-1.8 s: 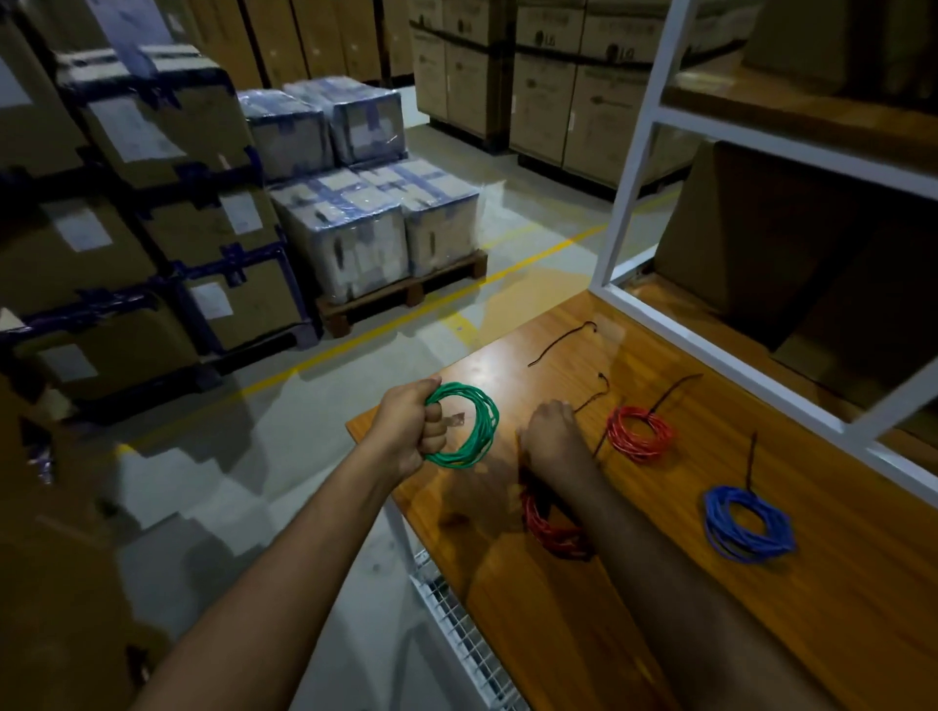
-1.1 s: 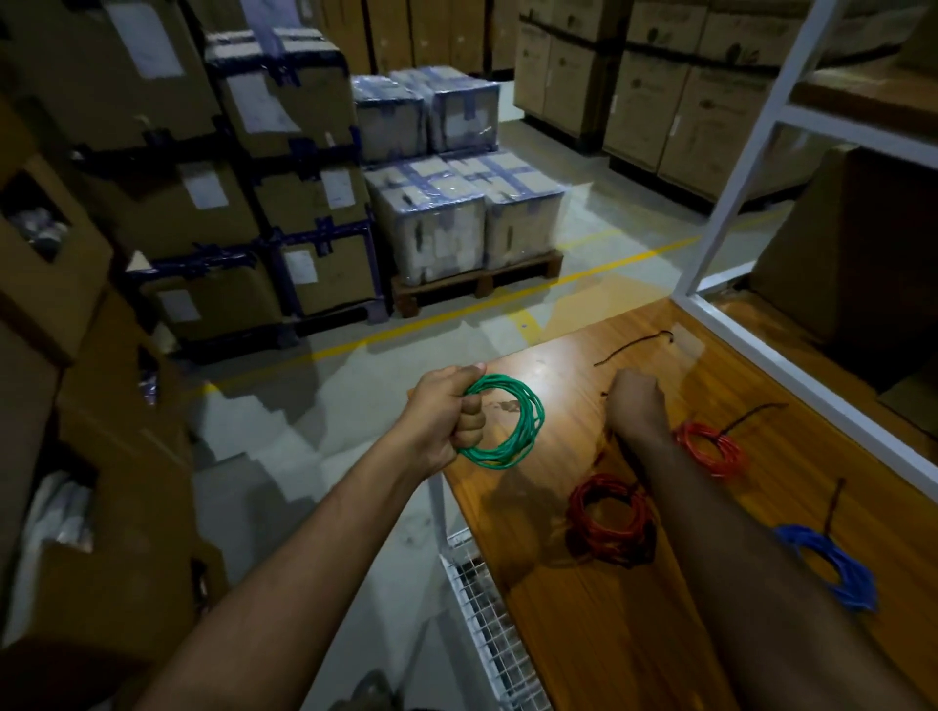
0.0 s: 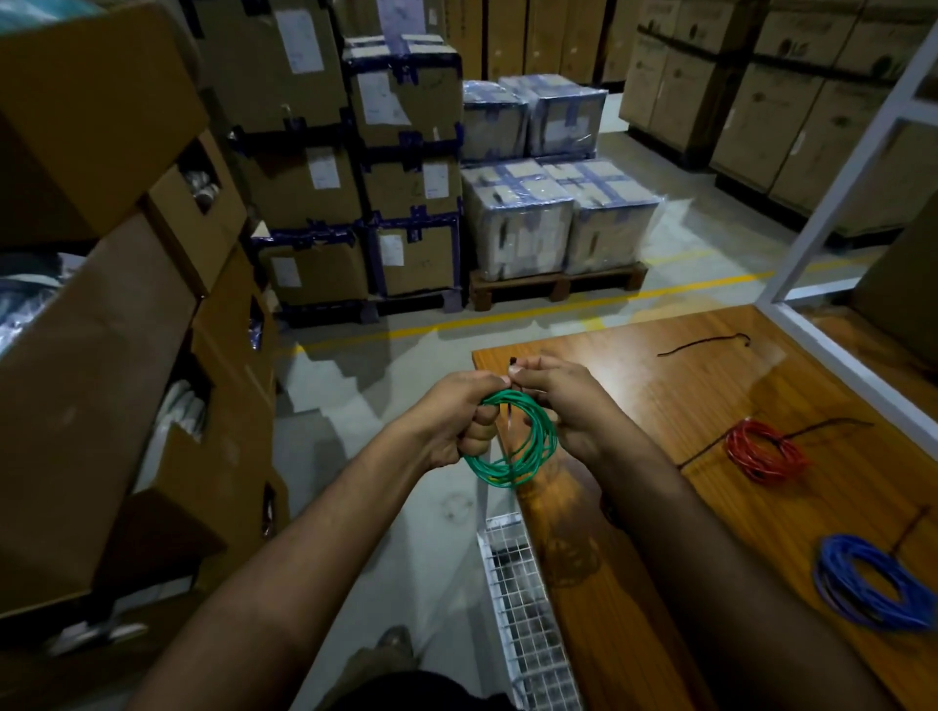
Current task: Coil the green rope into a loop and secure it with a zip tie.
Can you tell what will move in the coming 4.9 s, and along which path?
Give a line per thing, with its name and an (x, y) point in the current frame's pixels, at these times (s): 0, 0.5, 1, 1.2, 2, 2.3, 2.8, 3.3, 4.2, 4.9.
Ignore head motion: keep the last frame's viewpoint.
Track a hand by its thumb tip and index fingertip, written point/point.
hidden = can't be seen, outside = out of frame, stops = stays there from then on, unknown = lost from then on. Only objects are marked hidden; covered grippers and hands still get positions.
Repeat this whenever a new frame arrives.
green rope coil: (511, 438) (526, 423) (530, 462) (538, 472) (534, 483) (535, 486) (537, 491) (549, 492) (554, 481) (642, 505)
black zip tie: (510, 410) (507, 444) (545, 457) (556, 448) (550, 460) (542, 464) (543, 459) (546, 418) (564, 355) (672, 395)
left hand: (501, 382)/(502, 391) (508, 390)/(510, 401) (514, 403)/(525, 411) (523, 412)/(531, 425) (519, 416)/(524, 430) (525, 416)/(525, 435) (529, 418)/(533, 438) (535, 420)/(553, 435) (535, 416)/(534, 432) (635, 438)/(628, 450)
right hand: (509, 373)/(507, 371) (505, 470)/(498, 468) (552, 424)/(563, 412) (573, 400)/(571, 386) (555, 414)/(561, 415) (547, 416)/(554, 416) (540, 407)/(544, 416) (549, 377)/(547, 391) (560, 352)/(559, 359) (701, 403)/(674, 426)

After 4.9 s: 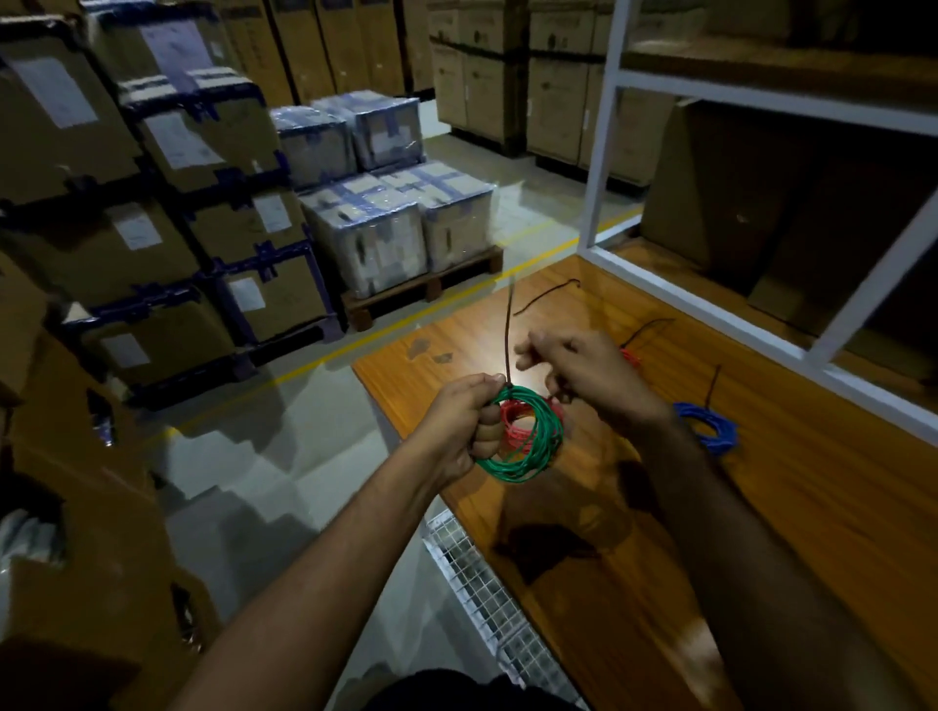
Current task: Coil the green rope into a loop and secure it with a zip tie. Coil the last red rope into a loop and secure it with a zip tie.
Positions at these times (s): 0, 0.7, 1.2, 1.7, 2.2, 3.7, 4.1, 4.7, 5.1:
green rope coil: (519, 434) (621, 466) (608, 490) stops
black zip tie: (507, 334) (663, 422) (655, 431) (651, 443) stops
left hand: (498, 382)/(494, 393) (587, 471)/(587, 461) (585, 489)/(563, 490) outside/(739, 707) unknown
right hand: (532, 334)/(521, 360) (650, 469)/(660, 464) (641, 491)/(656, 485) outside unknown

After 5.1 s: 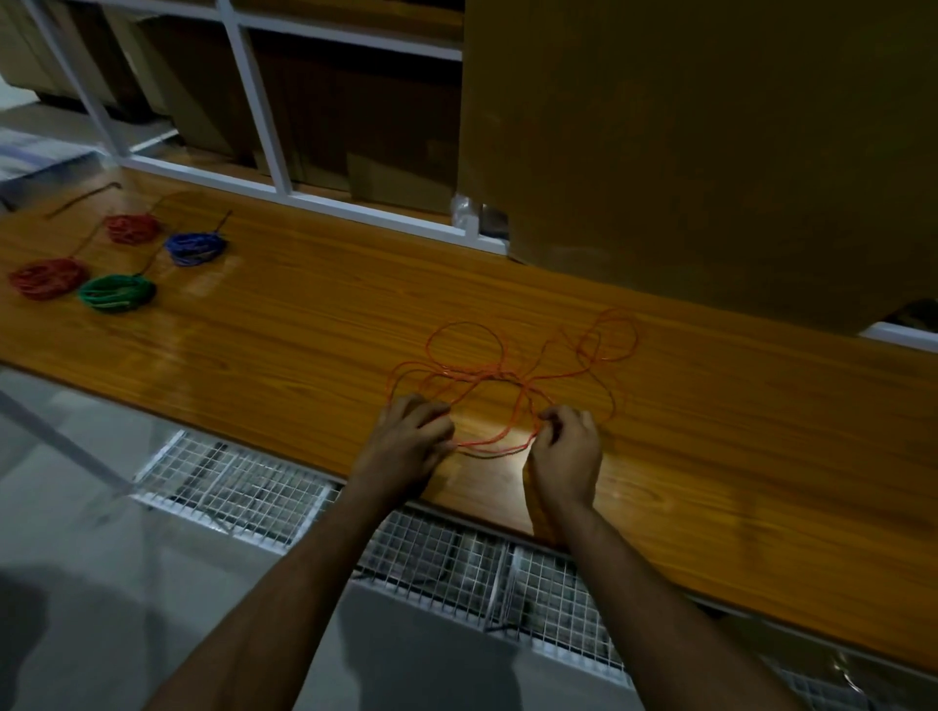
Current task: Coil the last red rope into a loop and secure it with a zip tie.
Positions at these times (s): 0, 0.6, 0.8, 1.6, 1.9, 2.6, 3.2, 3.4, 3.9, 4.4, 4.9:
long red rope: (506, 381) (472, 374) (469, 380) (471, 378) (471, 368) (480, 402) (480, 356) (470, 343) (467, 338) (448, 339) (467, 322)
left hand: (455, 446)/(446, 437) (389, 386)/(394, 387) (391, 399)/(405, 384) (412, 352)/(431, 375) (369, 254)/(405, 257) (452, 224)/(492, 224) (438, 205)/(445, 254) (407, 208)/(410, 237) (369, 149)/(395, 169) (353, 173)/(377, 189) (374, 173)/(402, 184)
right hand: (551, 429)/(544, 419) (493, 438)/(492, 435) (516, 436)/(505, 427) (489, 427)/(486, 412) (498, 388)/(490, 400) (506, 246)/(476, 233) (561, 270)/(540, 301) (570, 333)/(557, 327) (555, 331)/(542, 340) (618, 308)/(609, 327) (527, 367)/(526, 380)

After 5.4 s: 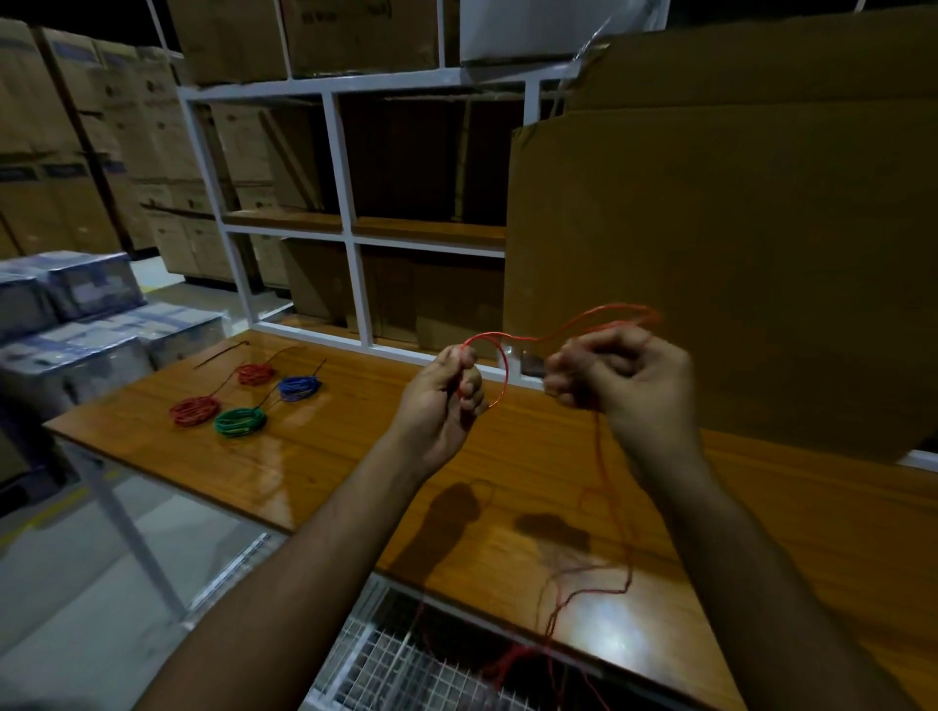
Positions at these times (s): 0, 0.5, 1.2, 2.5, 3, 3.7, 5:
long red rope: (506, 359) (488, 339) (500, 354) (488, 352) (503, 375) (527, 395) (537, 413)
left hand: (452, 351)/(473, 363) (437, 327)/(456, 336) (454, 338)/(475, 347) (443, 324)/(460, 332) (470, 343)/(490, 357) (496, 362)/(508, 378) (511, 378)/(529, 396)
right hand: (572, 347)/(569, 346) (553, 469)/(548, 491) (610, 370)/(606, 364) (537, 468)/(525, 470) (507, 434)/(475, 434) (566, 350)/(569, 376) (558, 358)/(558, 358)

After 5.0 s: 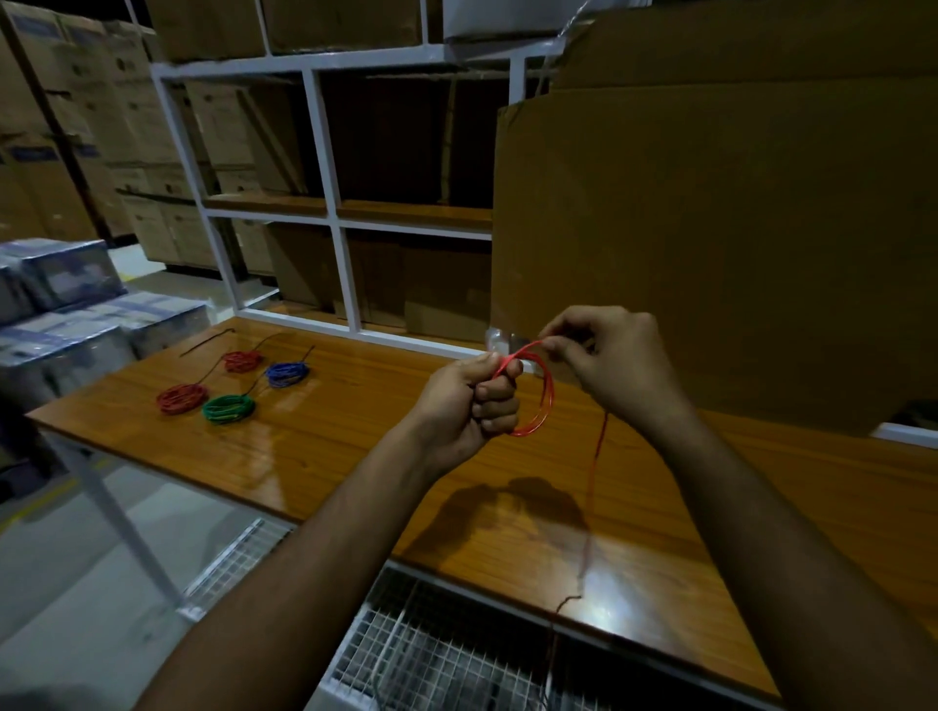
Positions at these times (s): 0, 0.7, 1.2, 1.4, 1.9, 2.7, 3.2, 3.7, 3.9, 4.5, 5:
long red rope: (523, 390) (484, 336) (501, 377) (510, 394) (449, 339) (411, 377) (418, 382) (415, 345) (419, 352) (475, 376) (502, 393)
left hand: (498, 357)/(515, 374) (444, 307)/(462, 322) (475, 343)/(490, 360) (483, 357)/(499, 374) (407, 306)/(417, 326) (395, 335)/(407, 358) (388, 335)/(386, 363) (377, 309)/(383, 330) (391, 314)/(397, 338) (452, 330)/(468, 356) (477, 344)/(481, 373)
right hand: (543, 336)/(543, 336) (494, 438)/(497, 461) (539, 353)/(540, 364) (548, 337)/(533, 335) (528, 435)/(516, 434) (421, 360)/(439, 364) (447, 349)/(465, 381) (445, 428)/(448, 443) (441, 443)/(413, 430) (477, 361)/(476, 356) (522, 349)/(534, 381)

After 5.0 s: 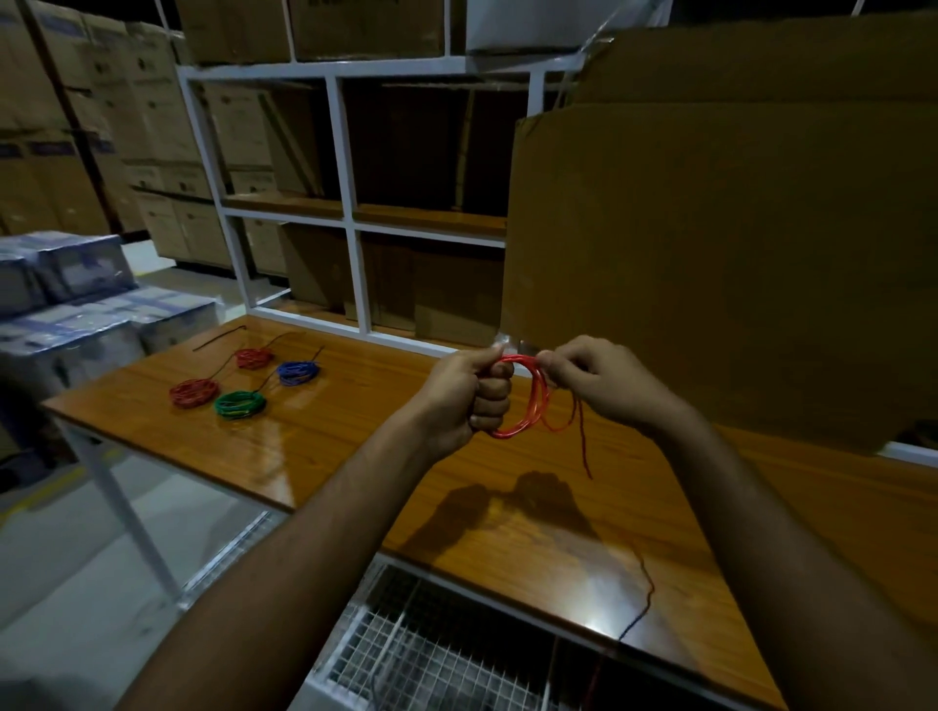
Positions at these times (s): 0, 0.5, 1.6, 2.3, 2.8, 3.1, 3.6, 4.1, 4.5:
long red rope: (517, 396) (504, 364) (489, 367) (509, 394) (512, 380) (481, 362) (489, 367) (495, 387) (506, 398)
left hand: (495, 348)/(499, 375) (470, 323)/(474, 346) (455, 331)/(468, 355) (483, 353)/(496, 376) (477, 335)/(489, 362) (451, 321)/(462, 346) (460, 326)/(469, 352) (476, 343)/(489, 370) (483, 354)/(498, 381)
right hand: (539, 354)/(549, 386) (552, 413)/(546, 412) (582, 421)/(567, 425) (545, 360)/(547, 359) (547, 387)/(544, 411) (557, 432)/(546, 427) (596, 403)/(593, 399) (514, 405)/(502, 389) (518, 387)/(510, 385)

